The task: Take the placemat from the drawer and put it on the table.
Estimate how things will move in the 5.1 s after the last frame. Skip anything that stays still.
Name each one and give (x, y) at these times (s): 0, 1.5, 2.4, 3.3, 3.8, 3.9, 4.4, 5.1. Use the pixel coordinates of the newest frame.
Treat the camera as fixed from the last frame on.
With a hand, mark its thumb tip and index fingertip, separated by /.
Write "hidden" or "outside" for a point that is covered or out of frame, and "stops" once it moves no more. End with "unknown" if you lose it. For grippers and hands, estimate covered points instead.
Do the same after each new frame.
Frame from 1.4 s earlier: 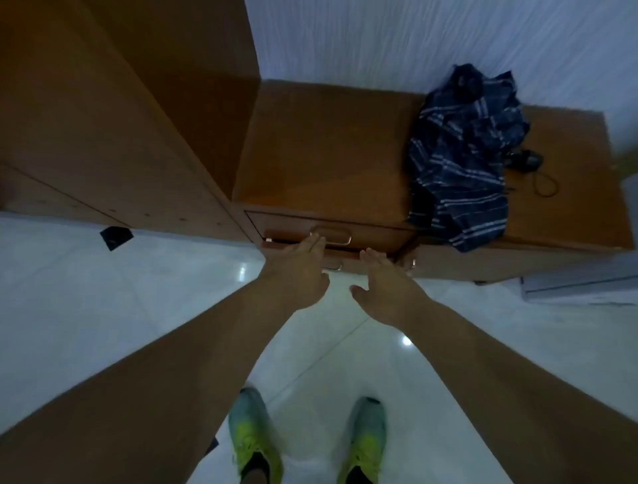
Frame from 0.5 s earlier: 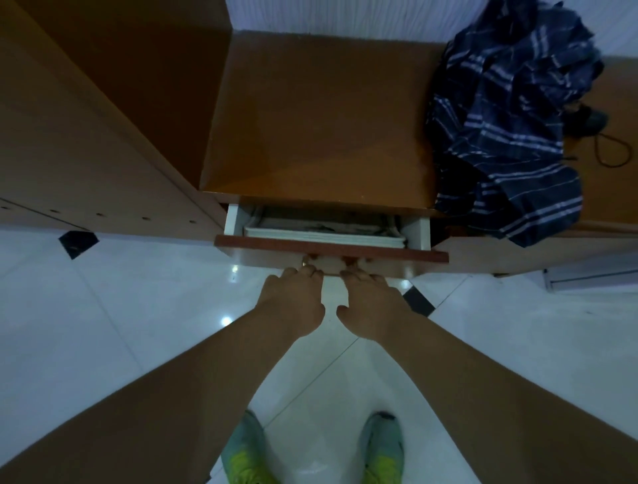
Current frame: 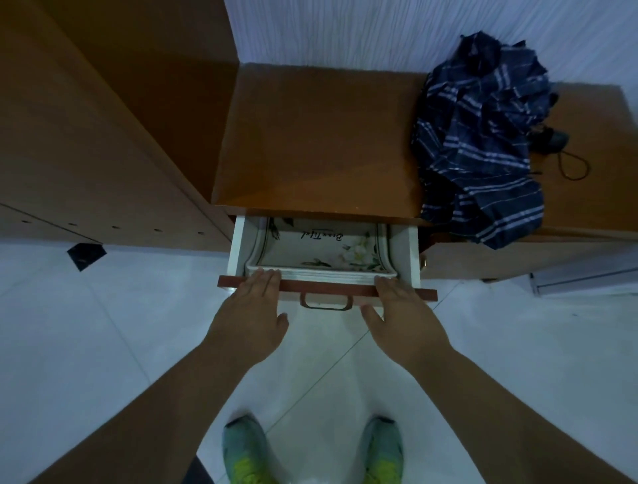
white floral "Beautiful" placemats: (322, 245) (322, 241) (318, 268) hidden hidden hidden hidden hidden
left hand: (289, 308)/(275, 268) (270, 251)/(276, 233) (271, 279)/(267, 260) (192, 352)/(190, 200) unknown
right hand: (365, 301)/(379, 278) (371, 266)/(370, 279) (372, 287)/(369, 263) (593, 322)/(582, 211) unknown

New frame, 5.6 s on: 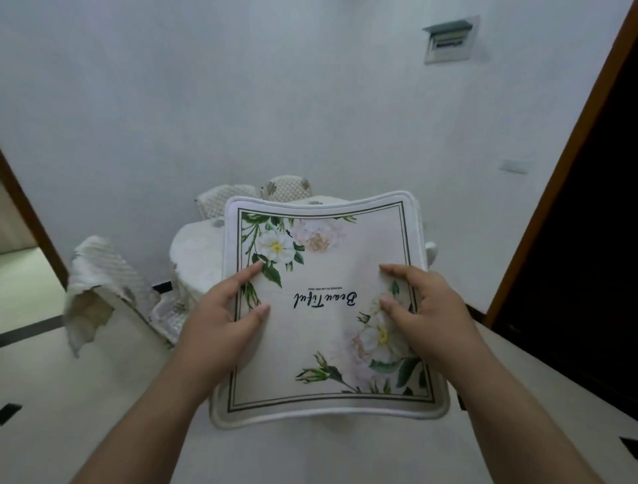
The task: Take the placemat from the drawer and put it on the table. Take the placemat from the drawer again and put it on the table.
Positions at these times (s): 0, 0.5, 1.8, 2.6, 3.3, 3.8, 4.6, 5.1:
white floral "Beautiful" placemats: (327, 306) (317, 261) (331, 214) (306, 231) (295, 235) stops
left hand: (269, 307)/(265, 261) (291, 248)/(285, 220) (321, 201)/(313, 185) (299, 222)/(292, 212) (302, 240)/(289, 235) (293, 243)/(286, 238) (312, 205)/(300, 204) (325, 194)/(310, 192)
right hand: (383, 297)/(381, 264) (359, 245)/(358, 225) (353, 195)/(349, 183) (325, 214)/(320, 207) (318, 233)/(317, 228) (317, 233)/(319, 226) (324, 204)/(323, 202) (334, 193)/(326, 187)

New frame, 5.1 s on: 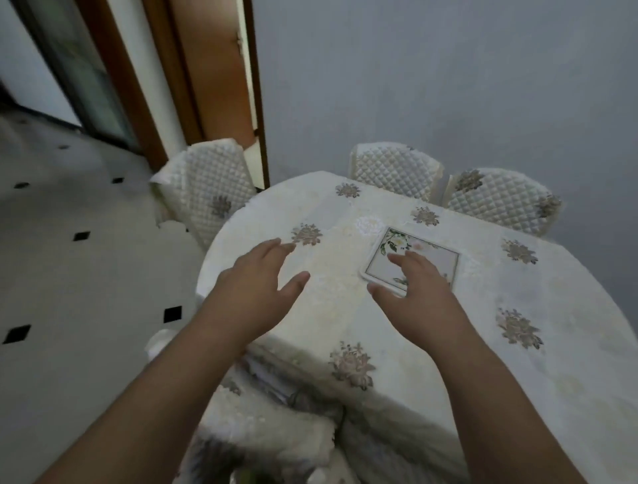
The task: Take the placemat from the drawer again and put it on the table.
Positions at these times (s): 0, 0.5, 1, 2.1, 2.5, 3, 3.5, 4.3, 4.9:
left hand: (307, 268)/(294, 237) outside unknown
right hand: (371, 281)/(389, 251) outside/(1, 328) unknown

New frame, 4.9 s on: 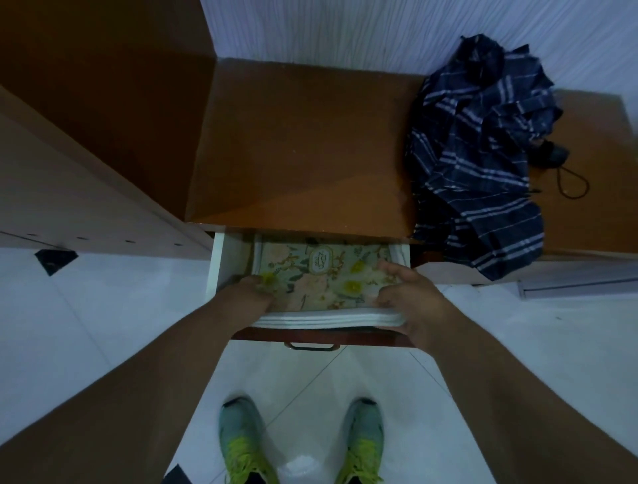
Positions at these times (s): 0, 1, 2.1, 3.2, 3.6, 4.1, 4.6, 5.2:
green placemat with pink and yellow flowers: (321, 269) (318, 318) hidden hidden hidden hidden hidden hidden
stack of placemats with blue patterned top: (324, 323) (317, 410) hidden hidden hidden hidden hidden hidden
left hand: (268, 299)/(261, 281) (263, 328)/(270, 296) unknown
right hand: (374, 302)/(373, 263) (382, 342)/(380, 309) unknown

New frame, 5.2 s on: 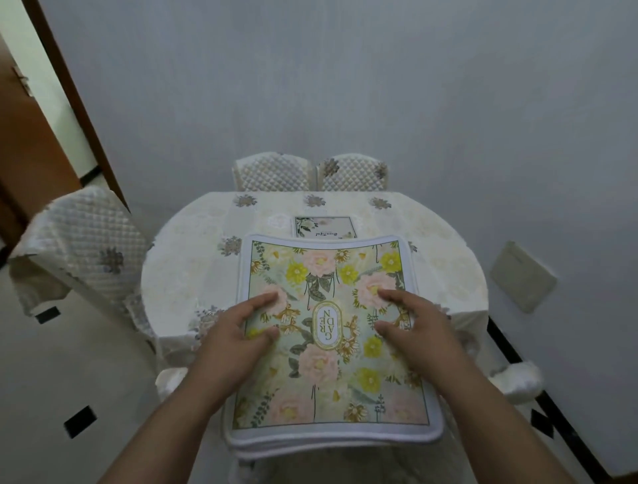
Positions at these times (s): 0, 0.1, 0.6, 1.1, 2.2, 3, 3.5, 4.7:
green placemat with pink and yellow flowers: (328, 329) (326, 303) (323, 238) (329, 225) (328, 228) (328, 230) (328, 230) (317, 203)
stack of placemats with blue patterned top: (329, 445) (326, 408) (322, 310) (332, 274) (329, 264) (329, 265) (329, 235) (329, 235)
left hand: (278, 327)/(278, 293) (280, 300)/(279, 270) (287, 237)/(293, 217) (304, 223)/(305, 210) (313, 258)/(303, 241) (310, 256)/(300, 248) (305, 258)/(299, 248) (287, 217)/(289, 205)
right hand: (375, 323)/(379, 290) (368, 299)/(372, 270) (358, 235)/(360, 216) (359, 222)/(355, 213) (349, 259)/(358, 241) (352, 257)/(361, 242) (351, 257)/(361, 243) (349, 217)/(345, 202)

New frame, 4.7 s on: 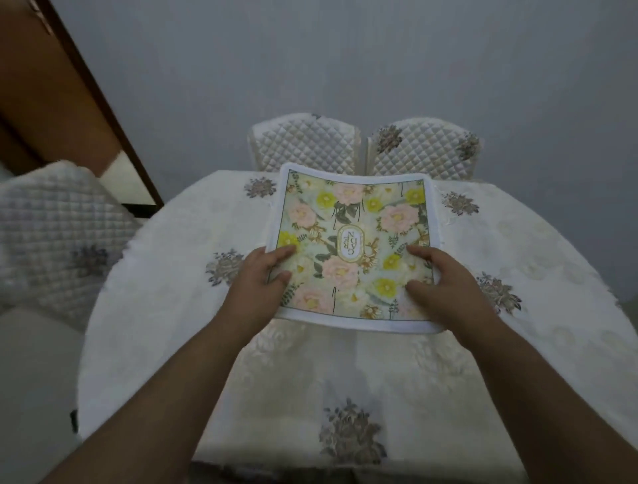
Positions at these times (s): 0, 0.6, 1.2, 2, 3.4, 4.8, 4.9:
green placemat with pink and yellow flowers: (351, 247) outside outside outside (158, 215) (173, 238) (173, 238)
left hand: (288, 271)/(295, 247) outside outside outside (160, 193)/(175, 188) (152, 226)/(181, 222) (153, 223)/(185, 220)
right hand: (413, 284)/(408, 248) (2, 437)/(44, 338) outside outside (120, 257)/(143, 254) (128, 269)/(146, 275) (132, 268)/(153, 278)

